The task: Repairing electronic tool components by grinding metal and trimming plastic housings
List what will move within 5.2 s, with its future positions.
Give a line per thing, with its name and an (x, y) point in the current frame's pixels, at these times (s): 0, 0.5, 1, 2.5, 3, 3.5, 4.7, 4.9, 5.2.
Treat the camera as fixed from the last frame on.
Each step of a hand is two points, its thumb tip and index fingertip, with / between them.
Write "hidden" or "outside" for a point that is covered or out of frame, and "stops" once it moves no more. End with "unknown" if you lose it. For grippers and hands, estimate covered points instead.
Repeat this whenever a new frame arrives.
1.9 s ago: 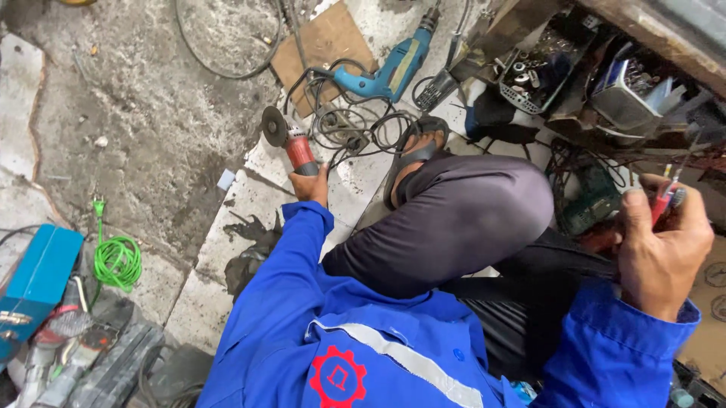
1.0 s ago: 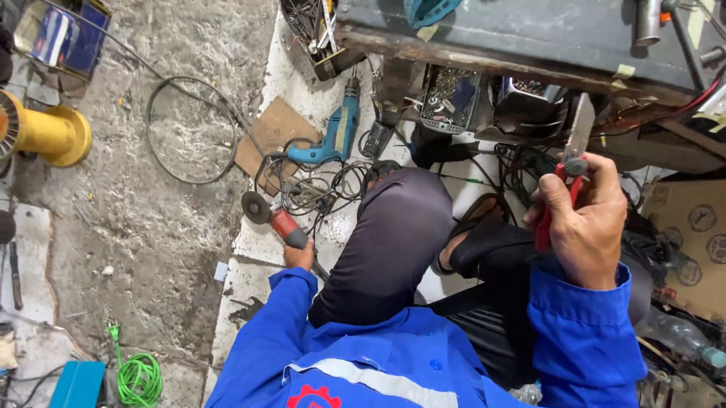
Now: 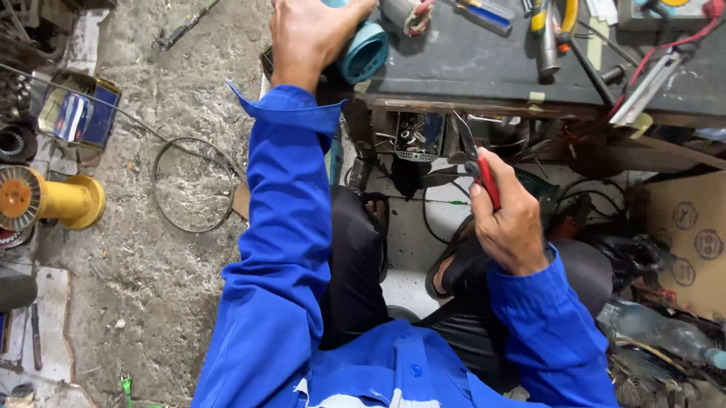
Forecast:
red utility knife: (481, 170) (471, 187) (451, 192) (452, 186) (484, 205) (482, 247) (439, 230) (433, 225) (432, 226)
teal plastic motor housing: (322, 80) (301, 87) (316, 176) (420, 212) (417, 211) (411, 211) (413, 209) (415, 211) (419, 211)
right hand: (478, 187)/(482, 150) (466, 200)/(471, 165) (448, 207)/(450, 175) (435, 208)/(451, 179) (482, 229)/(493, 209) (500, 265)/(509, 248) (455, 250)/(455, 230) (446, 246)/(444, 226) (440, 235)/(438, 222)

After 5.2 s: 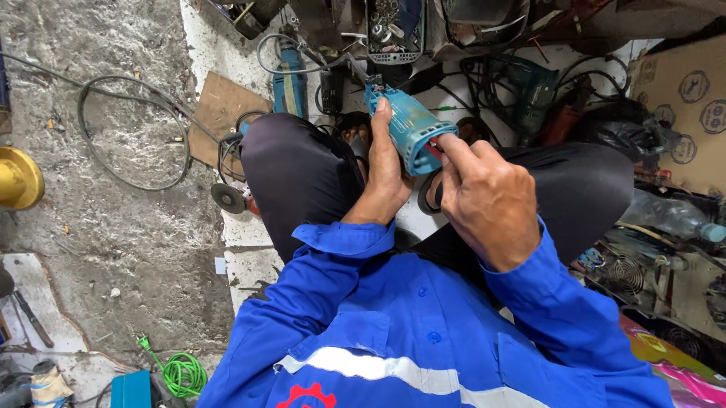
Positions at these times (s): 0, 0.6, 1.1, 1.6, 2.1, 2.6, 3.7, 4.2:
red utility knife: (434, 150) (446, 167) (440, 168) (434, 168) (437, 159) (441, 145) (437, 149) (434, 144)
teal plastic motor housing: (411, 128) (402, 124) (404, 126) (408, 116) (396, 118) (388, 96) (403, 106) (407, 105)
left hand: (382, 102)/(406, 111) (408, 97)/(391, 97) (427, 88)/(403, 94) (407, 89)/(400, 91) (393, 91)/(396, 92) (349, 71)/(381, 71) (365, 84)/(395, 83) (373, 85)/(394, 83)
right hand: (445, 160)/(441, 143) (432, 166)/(436, 150) (431, 171)/(428, 165) (432, 165)/(432, 159) (421, 168)/(416, 167) (446, 178)/(450, 130) (439, 174)/(445, 132) (441, 166)/(444, 126)

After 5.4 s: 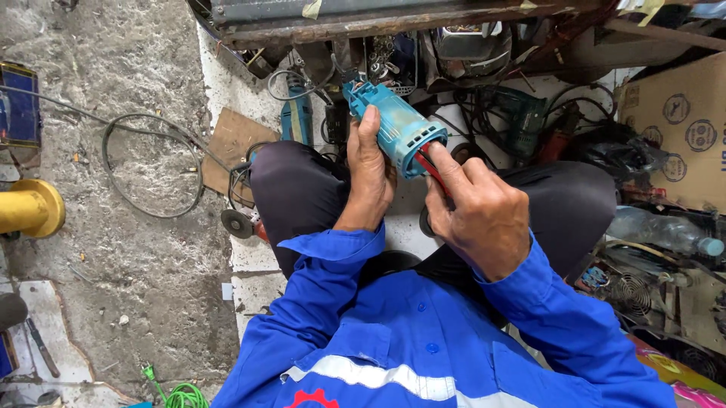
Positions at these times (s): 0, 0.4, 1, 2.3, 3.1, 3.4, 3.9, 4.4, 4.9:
red utility knife: (428, 164) (441, 168) (431, 176) (438, 178) (435, 180) (419, 161) (436, 173) (416, 152) (433, 160)
teal plastic motor housing: (399, 127) (392, 123) (389, 126) (393, 122) (392, 121) (382, 116) (372, 121) (385, 119) (397, 126)
left hand: (370, 112)/(376, 104) (367, 100)/(383, 98) (385, 94)/(380, 99) (389, 95)/(383, 93) (387, 96)/(384, 90) (341, 88)/(370, 84) (327, 90)/(380, 90) (337, 91)/(385, 94) (367, 96)/(388, 94)
right hand: (433, 176)/(433, 146) (435, 171)/(423, 151) (419, 177)/(419, 152) (422, 172)/(423, 150) (419, 173)/(420, 153) (434, 188)/(429, 158) (464, 201)/(465, 174) (429, 181)/(427, 147) (431, 167)/(419, 138)

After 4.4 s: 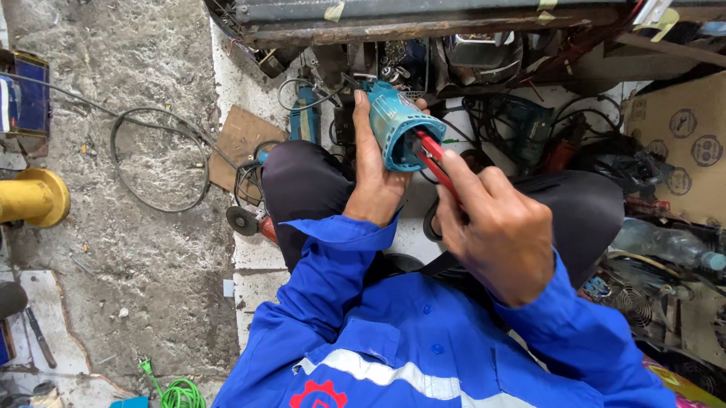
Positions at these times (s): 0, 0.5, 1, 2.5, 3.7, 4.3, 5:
red utility knife: (433, 156) (447, 164) (435, 183) (451, 174) (447, 174) (436, 167) (440, 165)
left hand: (355, 94)/(401, 99) (382, 100)/(402, 99) (385, 104)/(394, 103) (381, 94)/(389, 78) (384, 97)/(390, 83) (377, 91)/(389, 80) (379, 90)/(386, 75)
right hand: (445, 185)/(445, 152) (445, 171)/(436, 143) (424, 183)/(430, 159) (437, 170)/(437, 143) (434, 172)/(435, 148) (443, 163)/(436, 146) (450, 168)/(440, 155)

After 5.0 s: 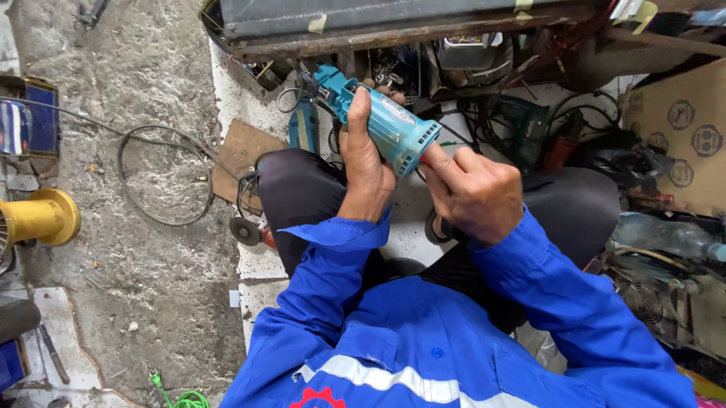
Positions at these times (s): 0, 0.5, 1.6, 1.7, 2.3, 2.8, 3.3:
red utility knife: (427, 164) (447, 165) (518, 171) (516, 170) (507, 175) (466, 181) (447, 180)
teal plastic motor housing: (388, 122) (389, 122) (374, 129) (376, 129) (379, 130) (394, 129) (407, 130)
left hand: (363, 95)/(371, 80) (365, 101)/(374, 86) (338, 101)/(379, 100) (338, 101)/(381, 101) (347, 101)/(393, 104) (352, 101)/(389, 100) (374, 106)/(390, 116)
right hand: (437, 167)/(426, 154) (423, 169)/(422, 148) (533, 205)/(549, 161) (531, 204)/(546, 161) (523, 209)/(540, 166) (485, 211)/(492, 172) (438, 179)/(439, 148)

